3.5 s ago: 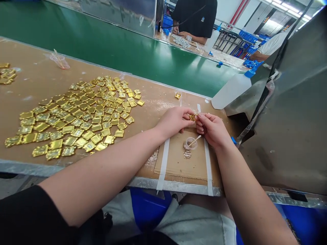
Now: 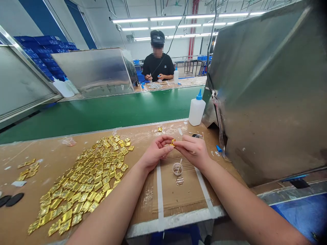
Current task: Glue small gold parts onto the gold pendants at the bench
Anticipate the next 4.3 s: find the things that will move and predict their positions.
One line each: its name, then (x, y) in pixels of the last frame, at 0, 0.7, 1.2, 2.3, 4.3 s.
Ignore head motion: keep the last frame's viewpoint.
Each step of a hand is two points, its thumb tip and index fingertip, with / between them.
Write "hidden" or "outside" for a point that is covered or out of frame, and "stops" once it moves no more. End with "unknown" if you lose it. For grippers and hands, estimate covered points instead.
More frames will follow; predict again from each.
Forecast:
square gold pendant: (173, 143) (169, 139) (173, 145) (154, 137) (156, 131)
small gold part: (174, 142) (170, 138) (174, 144) (154, 137) (156, 131)
left hand: (175, 147)/(173, 139) (171, 143)/(167, 135) (174, 150)/(170, 141) (156, 140)/(154, 137) unknown
right hand: (175, 145)/(173, 145) (182, 140)/(179, 134) (181, 142)/(177, 142) (178, 139)/(178, 144) unknown

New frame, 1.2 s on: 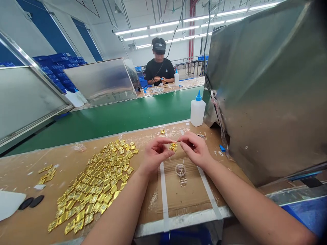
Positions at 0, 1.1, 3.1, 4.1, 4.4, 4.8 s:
square gold pendant: (173, 147) (157, 140) (158, 134) stops
small gold part: (174, 146) (157, 139) (158, 133) stops
left hand: (175, 152)/(171, 143) (159, 142)/(156, 140) unknown

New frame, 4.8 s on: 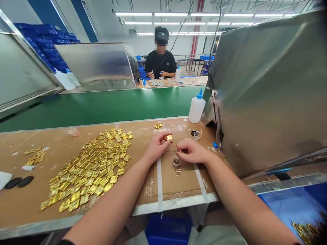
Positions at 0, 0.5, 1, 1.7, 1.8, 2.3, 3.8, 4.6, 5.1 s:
square gold pendant: (169, 137) (172, 139) (173, 142) (174, 143) stops
thin glue applicator stick: (177, 152) (178, 149) (178, 151) (179, 139) stops
left hand: (173, 141)/(172, 135) (176, 143)/(175, 137) (176, 145)/(176, 138) (177, 148)/(177, 141) stops
right hand: (178, 154)/(186, 156) (180, 155)/(188, 154) (180, 155)/(188, 155) (181, 135)/(189, 142) (181, 136)/(188, 142) (180, 136)/(188, 142) (182, 136)/(191, 141) (180, 137)/(188, 142) (180, 136)/(187, 142)

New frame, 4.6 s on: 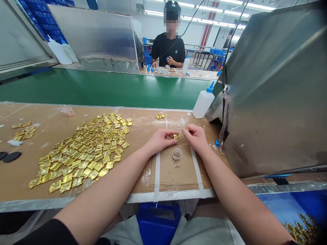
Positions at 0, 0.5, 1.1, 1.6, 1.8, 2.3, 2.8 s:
thin glue applicator stick: (181, 134) (181, 133) (181, 137) (179, 146) (183, 137) (181, 133) (181, 135)
right hand: (183, 130)/(191, 136) (184, 129)/(190, 136) (184, 132)/(194, 138) (179, 144)/(191, 146) (187, 131)/(197, 137) (184, 129)/(191, 135) (183, 131)/(190, 136)

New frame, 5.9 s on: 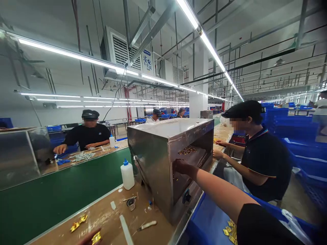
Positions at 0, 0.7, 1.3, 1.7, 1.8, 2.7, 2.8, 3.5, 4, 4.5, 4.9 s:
square gold pendant: hidden (99, 234) (110, 220) (105, 222) (104, 223) (94, 228) (96, 227) stops
small gold part: hidden (146, 228) (121, 192) (115, 197) (115, 198) (106, 202) (107, 203) (112, 202) (106, 198) (105, 199) (114, 199)
right hand: (170, 167)/(170, 163) outside/(145, 240) (119, 196)/(120, 195) (114, 200)/(114, 202) (114, 201)/(114, 203) (108, 203)/(108, 202) (108, 204)/(109, 203) (112, 198)/(112, 203) (113, 199)/(105, 197) (113, 201)/(103, 199) (114, 195)/(112, 202)

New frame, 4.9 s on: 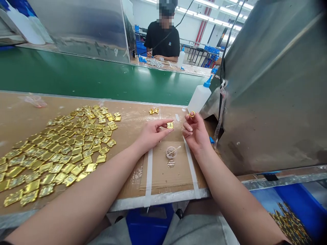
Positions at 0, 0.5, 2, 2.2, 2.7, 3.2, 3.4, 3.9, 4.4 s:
square gold pendant: (170, 125) (170, 126) (171, 128) (170, 129) (170, 130) (169, 134) (171, 134) (172, 131) (170, 127)
small gold part: (192, 114) (183, 117) (171, 126) (171, 127) (171, 129) (171, 135) (172, 134) (173, 131) (172, 127)
left hand: (173, 130)/(173, 121) (173, 131)/(172, 123) (176, 136)/(176, 128) (176, 136)/(177, 128) (174, 137)/(174, 132) (173, 140)/(172, 138) (173, 140)/(173, 136) (173, 134)/(172, 132) (171, 129)/(170, 128)
right hand: (195, 110)/(188, 115) (184, 117)/(181, 118) (173, 128)/(171, 128) (172, 129)/(170, 129) (173, 136)/(167, 131) (170, 137)/(167, 134) (172, 136)/(169, 135) (175, 132)/(170, 131) (174, 131)/(172, 125)

